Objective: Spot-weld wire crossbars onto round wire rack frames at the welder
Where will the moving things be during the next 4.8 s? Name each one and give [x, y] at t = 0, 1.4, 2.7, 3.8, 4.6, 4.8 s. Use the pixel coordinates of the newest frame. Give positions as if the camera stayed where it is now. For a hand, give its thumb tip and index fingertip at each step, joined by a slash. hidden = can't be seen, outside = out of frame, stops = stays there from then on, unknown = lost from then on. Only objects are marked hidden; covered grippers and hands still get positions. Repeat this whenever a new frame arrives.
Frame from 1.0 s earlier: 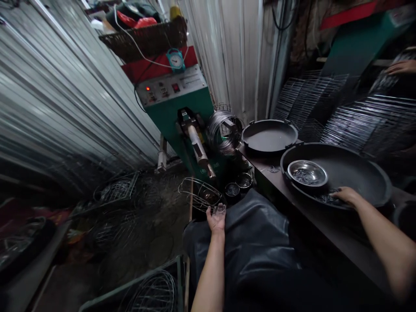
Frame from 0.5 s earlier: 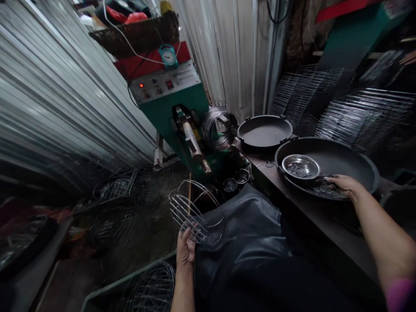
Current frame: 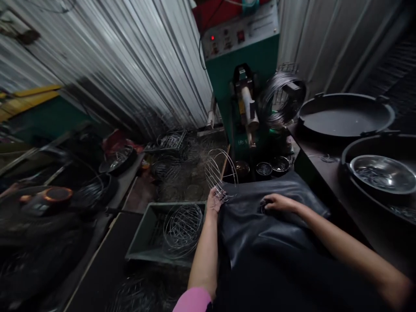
round wire rack frame: [221, 175] [237, 195] [242, 158] [246, 157] [251, 155] [247, 160]
left hand: [215, 188]/[219, 189] [225, 193]/[220, 195] [229, 168]/[226, 157] [235, 165]/[225, 157] [230, 161]/[226, 158] [228, 166]/[223, 162]
right hand: [265, 209]/[261, 205] [269, 209]/[270, 212] [285, 207]/[280, 210] [289, 201]/[289, 203] [286, 199]/[287, 203] [285, 198]/[287, 202]

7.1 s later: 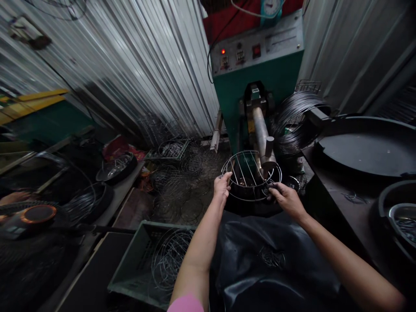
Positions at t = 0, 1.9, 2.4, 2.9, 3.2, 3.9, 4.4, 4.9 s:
left hand: [232, 172]/[226, 177] [233, 173]/[228, 178] [235, 172]/[230, 177] [235, 172]/[229, 177] [235, 172]/[230, 178] [233, 175]/[227, 178] [233, 176]/[226, 180] [242, 175]/[231, 176]
right hand: [268, 188]/[267, 188] [269, 189]/[267, 189] [268, 189]/[267, 188] [268, 185]/[267, 185] [267, 184]/[266, 184] [295, 221]/[289, 219] [298, 221]/[294, 221] [268, 193]/[265, 192]

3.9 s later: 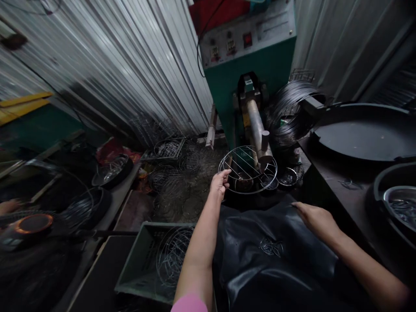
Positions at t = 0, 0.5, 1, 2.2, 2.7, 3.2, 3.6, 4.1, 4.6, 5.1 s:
round wire rack frame: [248, 170] [246, 170] [254, 166] [255, 165] [254, 163] [252, 166] [249, 167] stops
left hand: [231, 169]/[225, 173] [231, 170]/[224, 174] [239, 169]/[229, 171] [240, 164]/[233, 168] [233, 161]/[233, 168] [234, 162]/[228, 168] [231, 167]/[226, 173] stops
right hand: [293, 210]/[287, 208] [297, 210]/[293, 210] [266, 185]/[263, 184] [264, 177]/[262, 178] [283, 230]/[276, 229] [278, 247]/[276, 250] [274, 232]/[267, 234] [279, 250]/[278, 250] [286, 248]/[284, 249] [294, 234]/[293, 234]

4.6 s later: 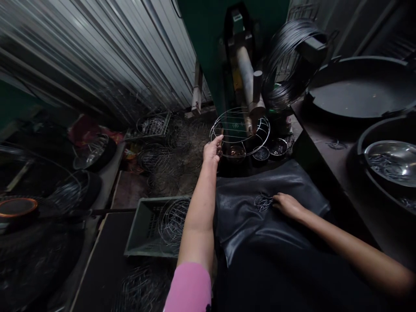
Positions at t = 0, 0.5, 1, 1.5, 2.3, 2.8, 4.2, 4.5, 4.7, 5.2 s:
left hand: [223, 134]/[219, 140] [223, 132]/[219, 139] [222, 134]/[218, 141] [222, 137]/[214, 144] [225, 135]/[216, 138] [226, 134]/[218, 139] [215, 128]/[215, 137] [223, 136]/[216, 141] [221, 140]/[212, 145] [230, 135]/[217, 138]
right hand: [276, 204]/[275, 205] [284, 190]/[283, 191] [289, 207]/[284, 207] [286, 191]/[286, 192] [258, 144]/[256, 145] [258, 143]/[257, 145] [295, 175]/[291, 176] [288, 167]/[284, 165] [255, 151]/[251, 150] [258, 147]/[252, 147]

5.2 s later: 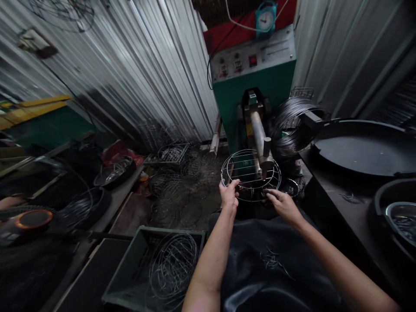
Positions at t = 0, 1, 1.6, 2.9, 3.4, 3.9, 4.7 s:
left hand: [239, 178]/[227, 178] [240, 175]/[229, 177] [240, 175]/[232, 178] [230, 183]/[226, 189] [229, 177]/[227, 185] [228, 175]/[225, 182] [229, 174]/[226, 179]
right hand: [265, 193]/[260, 192] [265, 186]/[264, 187] [265, 185]/[263, 185] [306, 260]/[299, 250] [301, 252]/[299, 254] [302, 255]/[292, 251] [306, 257]/[300, 258]

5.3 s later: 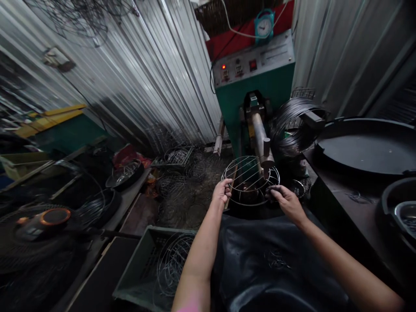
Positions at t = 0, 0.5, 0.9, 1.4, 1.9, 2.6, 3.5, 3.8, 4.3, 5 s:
left hand: [232, 179]/[226, 182] [234, 178]/[227, 181] [235, 176]/[228, 180] [235, 174]/[227, 178] [235, 175]/[229, 179] [233, 178]/[227, 181] [239, 177]/[231, 179] [240, 175]/[233, 179] [240, 175]/[235, 182] [234, 177]/[231, 184]
right hand: [272, 190]/[269, 189] [269, 191]/[267, 191] [270, 189]/[268, 189] [270, 185]/[268, 186] [270, 184]/[268, 185] [294, 217]/[290, 215] [269, 188]/[267, 189] [269, 186]/[267, 186] [268, 183]/[266, 184] [283, 261]/[283, 263]

